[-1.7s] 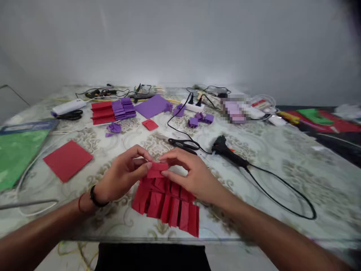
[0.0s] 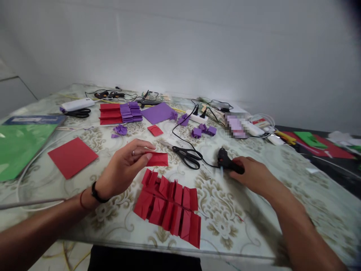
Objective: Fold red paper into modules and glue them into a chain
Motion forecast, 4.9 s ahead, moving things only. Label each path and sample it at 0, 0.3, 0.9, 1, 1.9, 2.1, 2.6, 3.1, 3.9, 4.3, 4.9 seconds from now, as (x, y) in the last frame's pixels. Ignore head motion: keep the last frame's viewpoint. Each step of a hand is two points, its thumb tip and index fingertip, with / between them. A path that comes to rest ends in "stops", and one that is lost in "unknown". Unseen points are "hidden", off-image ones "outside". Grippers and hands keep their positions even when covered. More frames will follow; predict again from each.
black hot glue gun: (226, 160) (222, 162) (208, 167) (202, 169) (192, 171) (192, 171) (197, 169) (199, 167) (203, 164) (200, 164) (210, 144)
left hand: (152, 154)/(153, 151) (146, 155)/(153, 161) (158, 171)/(167, 152) (158, 173)/(169, 154) (157, 178)/(171, 157) (158, 177)/(171, 157) (156, 176)/(169, 154) (156, 173)/(167, 153) (155, 170)/(164, 149) stops

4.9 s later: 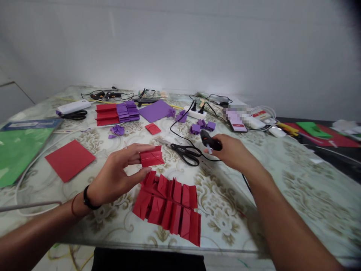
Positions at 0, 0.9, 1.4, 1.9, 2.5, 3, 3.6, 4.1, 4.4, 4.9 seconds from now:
black hot glue gun: (209, 140) (206, 149) stops
small folded red paper module: (152, 157) (164, 171) (163, 172) (161, 174) (158, 178) (158, 178) (158, 173) (159, 174) (158, 176) (162, 175)
left hand: (150, 169)/(158, 148) (156, 186)/(174, 177) (156, 172)/(160, 178) (157, 173)/(161, 165) (157, 177)/(160, 178) (158, 176)/(157, 180) (155, 169)/(152, 176) (157, 169)/(153, 175) (157, 173)/(163, 172) (159, 178)/(162, 180)
right hand: (205, 149)/(210, 146) (173, 161)/(169, 167) (167, 167)/(166, 166) (163, 171)/(164, 172) (162, 176)/(163, 178) (162, 175)/(165, 180) (170, 164)/(171, 172) (169, 167)/(169, 173) (167, 170)/(167, 177) (167, 171)/(167, 178)

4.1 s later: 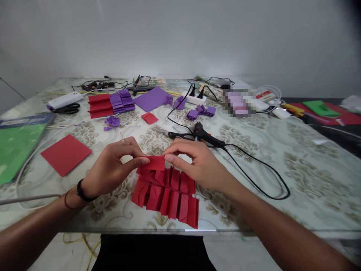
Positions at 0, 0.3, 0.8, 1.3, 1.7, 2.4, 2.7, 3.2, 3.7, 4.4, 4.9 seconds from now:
black hot glue gun: (204, 135) (204, 135) (204, 135) (204, 135) (204, 135) (204, 135) (204, 135) (204, 135) (204, 135) (202, 132) (196, 143)
small folded red paper module: (153, 163) (153, 165) (157, 164) (156, 163) (158, 161) (155, 163) (151, 161) (154, 170) (157, 174) (151, 162) (148, 157)
left hand: (151, 158)/(148, 165) (152, 162)/(158, 161) (154, 167)/(157, 169) (149, 161)/(153, 165) (150, 161)/(156, 166) (155, 161)/(154, 146) (152, 156)/(150, 152) (153, 163)/(155, 156) (163, 187)/(164, 170) (146, 150)/(148, 176) (143, 145)/(155, 167)
right hand: (164, 155)/(164, 161) (162, 159)/(162, 166) (162, 159)/(163, 166) (159, 167)/(157, 160) (157, 172)/(151, 148) (157, 171)/(151, 154) (159, 168)/(154, 155) (163, 165)/(152, 165) (160, 166)/(158, 169) (204, 139)/(202, 136) unknown

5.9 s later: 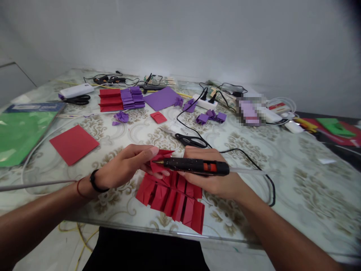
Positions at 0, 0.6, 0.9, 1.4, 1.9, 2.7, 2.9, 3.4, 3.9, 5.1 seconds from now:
black hot glue gun: (195, 166) (198, 164) (199, 164) (201, 162) (205, 158) (201, 158) (199, 158) (205, 136) (209, 138) (209, 138)
small folded red paper module: (161, 159) (159, 158) (158, 157) (157, 155) (155, 152) (154, 151) (155, 151) (154, 154) (161, 159) (166, 165)
left hand: (161, 148)/(169, 166) (159, 146)/(168, 164) (157, 144)/(165, 164) (155, 142)/(161, 162) (153, 139)/(163, 159) (154, 141)/(153, 160) (156, 142)/(154, 160) (150, 137)/(163, 147) (165, 159)/(167, 156) (163, 163)/(162, 166)
right hand: (180, 169)/(197, 178) (181, 168)/(199, 176) (182, 166)/(201, 175) (185, 164)/(203, 173) (188, 161)/(206, 170) (186, 158)/(201, 167) (185, 159)/(197, 165) (203, 146)/(207, 140) (177, 157)/(173, 151) (170, 163)/(170, 167)

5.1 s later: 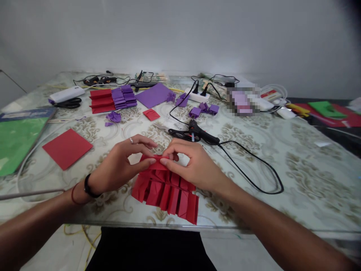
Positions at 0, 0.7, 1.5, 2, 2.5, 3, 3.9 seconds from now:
small folded red paper module: (158, 162) (159, 156) (157, 156) (157, 158) (157, 155) (158, 151) (158, 162)
left hand: (155, 160)/(154, 163) (152, 162)/(155, 163) (152, 158)/(153, 161) (154, 161)/(154, 162) (150, 158)/(151, 161) (147, 154)/(149, 158) (155, 164)/(156, 164)
right hand: (161, 159)/(162, 163) (167, 158)/(163, 164) (162, 159)/(161, 161) (161, 161)/(160, 164) (163, 157)/(164, 160) (169, 153)/(167, 155) (164, 160)/(160, 159)

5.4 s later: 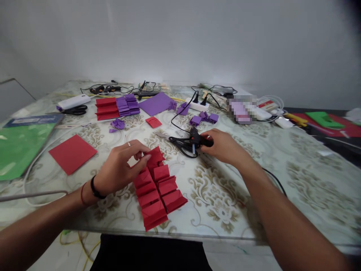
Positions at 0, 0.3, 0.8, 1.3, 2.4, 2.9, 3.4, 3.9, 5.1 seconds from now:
black hot glue gun: (198, 139) (214, 125) (189, 158) (183, 162) (182, 161) (185, 160) (188, 158) (191, 160) (183, 167)
left hand: (148, 155)/(151, 155) (147, 152)/(149, 145) (151, 160)/(152, 149) (151, 158)/(150, 148) (151, 160)/(151, 150) stops
right hand: (201, 145)/(198, 138) (206, 133)/(206, 134) (182, 169)/(181, 165) (176, 173)/(175, 170) (174, 171)/(175, 171) (180, 170)/(181, 170) (184, 169)/(187, 169) (188, 171)/(191, 170) (177, 175)/(191, 173)

